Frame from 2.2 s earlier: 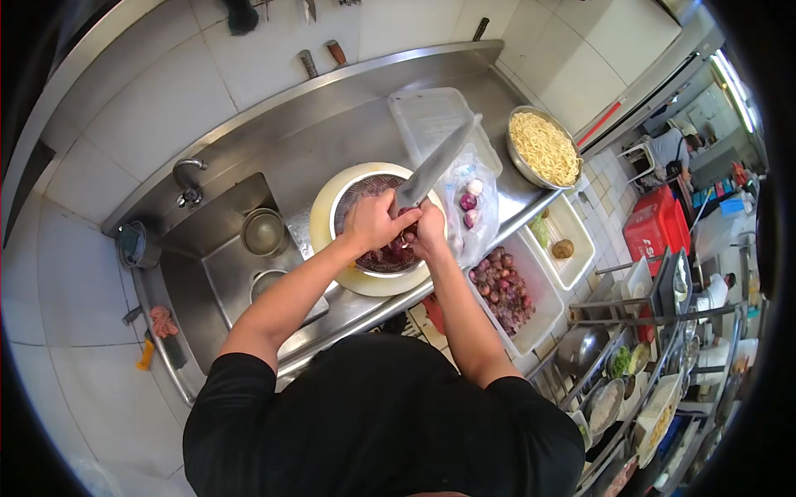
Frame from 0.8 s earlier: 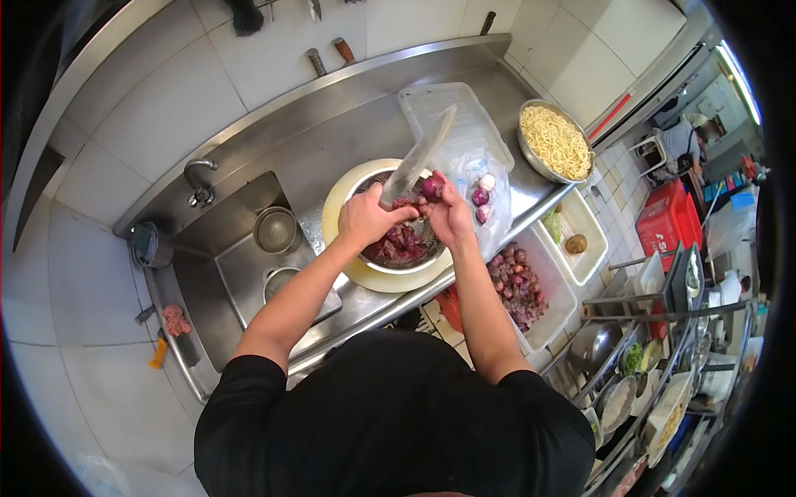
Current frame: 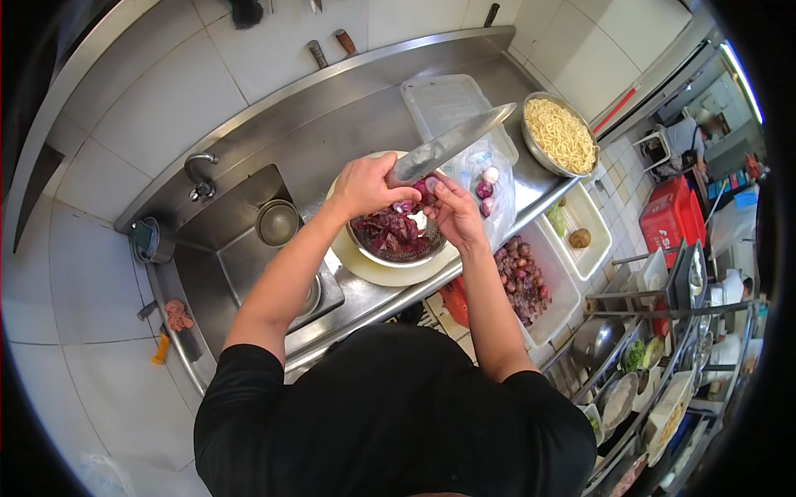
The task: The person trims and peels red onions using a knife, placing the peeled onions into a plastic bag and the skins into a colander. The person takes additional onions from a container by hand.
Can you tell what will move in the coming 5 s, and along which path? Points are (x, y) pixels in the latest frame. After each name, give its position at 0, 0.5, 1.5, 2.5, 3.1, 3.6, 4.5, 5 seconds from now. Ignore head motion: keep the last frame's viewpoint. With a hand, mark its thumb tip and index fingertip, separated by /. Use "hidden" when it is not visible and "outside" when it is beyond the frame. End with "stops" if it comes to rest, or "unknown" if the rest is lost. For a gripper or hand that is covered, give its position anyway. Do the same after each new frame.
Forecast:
large knife with yellow handle: (429, 155) (432, 160) (403, 168) (444, 161) (423, 149) (445, 168) (434, 165) (395, 141)
red onion: (429, 189) (429, 190) (432, 185) (438, 203) (439, 197) (431, 205) (423, 198) (439, 189)
left hand: (420, 198)/(389, 174) (412, 189)/(384, 180) (394, 211)/(365, 200) (428, 213)/(414, 187) (416, 196)/(403, 174) (426, 210)/(404, 192) (411, 199)/(385, 186) (396, 186)/(371, 175)
right hand: (439, 184)/(426, 170) (435, 181)/(425, 176) (445, 180)/(434, 174) (455, 202)/(428, 181) (461, 196)/(432, 176) (447, 197)/(422, 181) (434, 189)/(422, 180) (455, 182)/(436, 172)

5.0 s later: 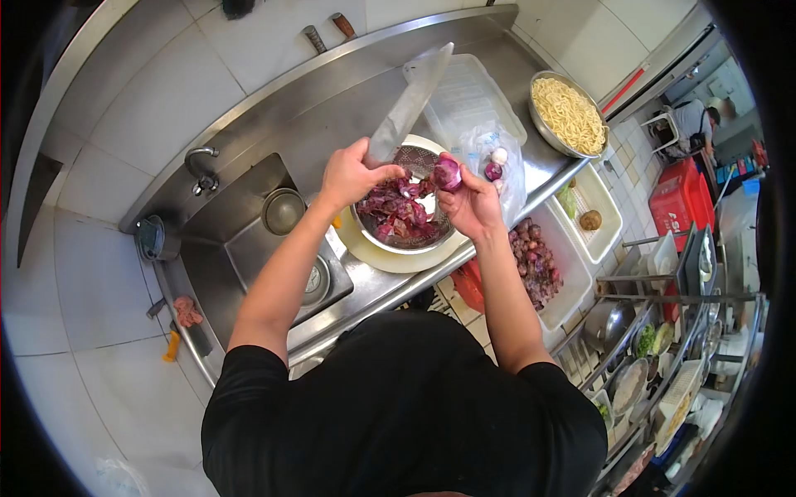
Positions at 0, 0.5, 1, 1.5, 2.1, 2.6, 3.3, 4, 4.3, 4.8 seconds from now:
large knife with yellow handle: (398, 124) (402, 128) (424, 141) (422, 132) (445, 151) (432, 134) (430, 131) (406, 117) (419, 137) (434, 147)
red onion: (446, 173) (447, 175) (437, 175) (439, 168) (447, 178) (441, 176) (442, 173) (441, 177) (437, 185) (430, 185)
left hand: (401, 171)/(374, 160) (403, 155)/(383, 164) (437, 189)/(413, 166) (429, 179)/(405, 164) (433, 192)/(418, 176) (434, 187)/(409, 166) (430, 180)/(412, 163) (412, 164)/(403, 159) (426, 182)/(412, 166) (421, 194)/(412, 186)
right hand: (463, 165)/(443, 155) (465, 171)/(444, 157) (450, 184)/(441, 160) (447, 182)/(452, 155) (446, 187)/(454, 163) (446, 183)/(447, 155) (442, 182)/(448, 159) (436, 181)/(446, 164) (427, 198)/(431, 164) (422, 195)/(434, 161)

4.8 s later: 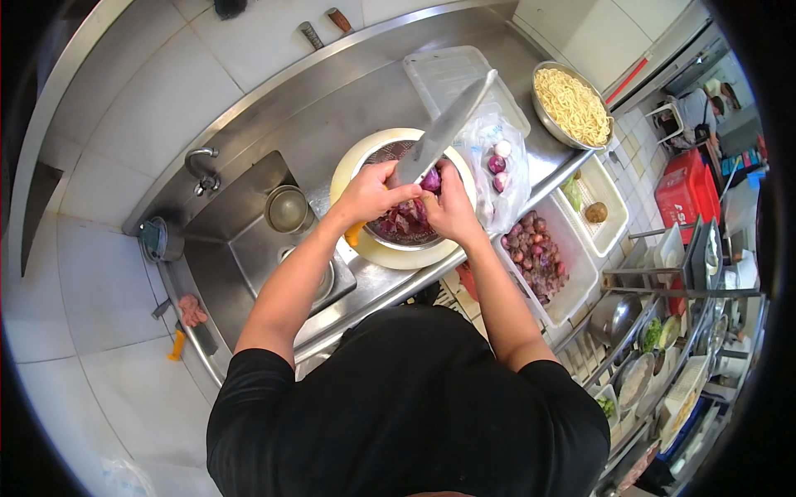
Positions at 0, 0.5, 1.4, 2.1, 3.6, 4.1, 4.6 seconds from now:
large knife with yellow handle: (433, 142) (405, 130) (439, 143) (422, 127) (423, 135) (458, 138) (440, 131)
red onion: (430, 180) (445, 173) (440, 181) (435, 173) (462, 169) (450, 180) (441, 178)
left hand: (420, 190)/(412, 182) (405, 170)/(391, 164) (430, 192)/(406, 170) (430, 176)/(411, 158) (431, 181)/(415, 170) (449, 189)/(435, 168) (433, 186)/(423, 167)
right hand: (422, 191)/(433, 156) (436, 194)/(440, 151) (435, 194)/(438, 162) (436, 189)/(439, 156) (477, 164)/(456, 149) (469, 173)/(444, 184) (458, 170)/(434, 174)

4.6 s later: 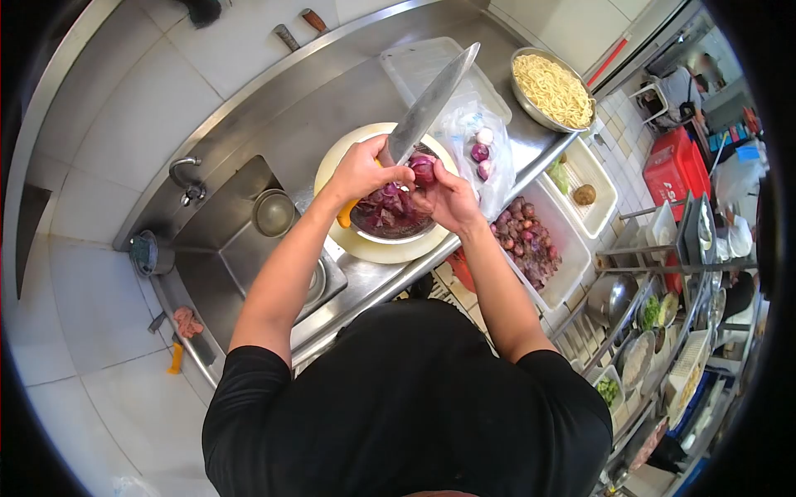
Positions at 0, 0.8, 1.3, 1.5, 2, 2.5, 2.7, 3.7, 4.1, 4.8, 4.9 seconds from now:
large knife with yellow handle: (417, 122) (415, 144) (373, 139) (364, 141) (357, 135) (369, 134) (383, 129) (451, 165) (442, 145) (436, 138) (436, 137)
red onion: (423, 169) (416, 182) (456, 168) (509, 164) (468, 155) stops
red onion: hidden hidden hidden hidden hidden hidden (513, 246) (457, 200) (443, 187) (448, 168) (448, 167)
left hand: (414, 177)/(403, 158) (408, 186)/(396, 172) (373, 186)/(349, 174) (366, 172)/(343, 183) (348, 149)/(355, 157) (365, 150)/(368, 165) (379, 143)/(380, 159) (455, 222)/(419, 189) (454, 200)/(404, 173) (456, 178)/(413, 183) (455, 178)/(412, 182)
right hand: (438, 159)/(414, 165) (426, 162)/(408, 166) (470, 153)/(453, 159) (500, 155)/(508, 152) (529, 189)/(538, 185) (506, 246)/(518, 252) (502, 246)/(511, 248) (478, 167)/(446, 164) (454, 165)/(448, 171) (466, 154)/(452, 161) (467, 154)/(453, 159)

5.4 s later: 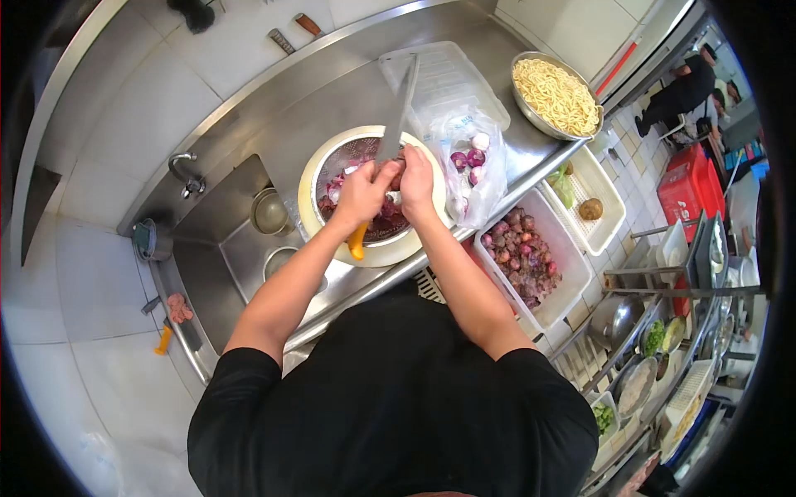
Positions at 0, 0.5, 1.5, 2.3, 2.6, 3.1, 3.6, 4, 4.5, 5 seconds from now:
large knife with yellow handle: (392, 137) (380, 138) (411, 124) (375, 115) (382, 128) (366, 116) (362, 113) (389, 134) (397, 145) (389, 149)
red onion: (397, 171) (398, 165) (420, 163) (395, 147) (402, 151) (392, 155) (394, 154) (390, 167) (393, 165) (412, 154)
left hand: (395, 166)/(390, 173) (383, 174)/(365, 183) (419, 177)/(384, 169) (377, 143)/(370, 152) (384, 166)/(364, 170) (370, 164)/(336, 149) (367, 165)/(328, 142) (375, 180)/(342, 147) (372, 170)/(343, 159) (370, 199)/(340, 177)
right hand: (410, 148)/(399, 155) (392, 163)/(386, 155) (438, 149)/(418, 149) (401, 150)/(392, 137) (399, 148)/(400, 135) (399, 153)/(391, 135) (405, 155)/(393, 133) (396, 158)/(384, 145) (395, 151)/(383, 142) (426, 140)/(405, 137)

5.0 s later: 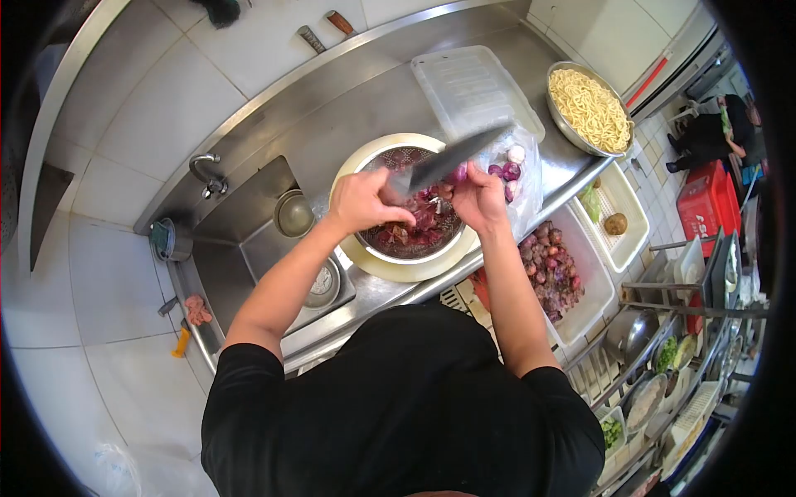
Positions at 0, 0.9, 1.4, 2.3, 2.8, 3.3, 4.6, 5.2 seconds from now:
large knife with yellow handle: (435, 166) (447, 160) (416, 159) (456, 154) (449, 140) (451, 162) (433, 136) (422, 142)
red onion: (458, 173) (438, 187) (446, 162) (444, 187) (442, 179) (456, 183) (445, 175) (459, 169)
left hand: (414, 219)/(381, 193) (420, 191)/(394, 178) (405, 211)/(379, 189) (431, 201)/(407, 181) (430, 187)/(402, 167) (424, 201)/(407, 191) (429, 188)/(407, 165) (418, 181)/(403, 168)
right hand: (474, 159)/(452, 154) (440, 170)/(429, 163) (458, 158)/(445, 153) (459, 170)/(434, 167) (460, 168)/(434, 168) (473, 164)/(457, 164) (459, 175)/(447, 159) (470, 171)/(464, 155)

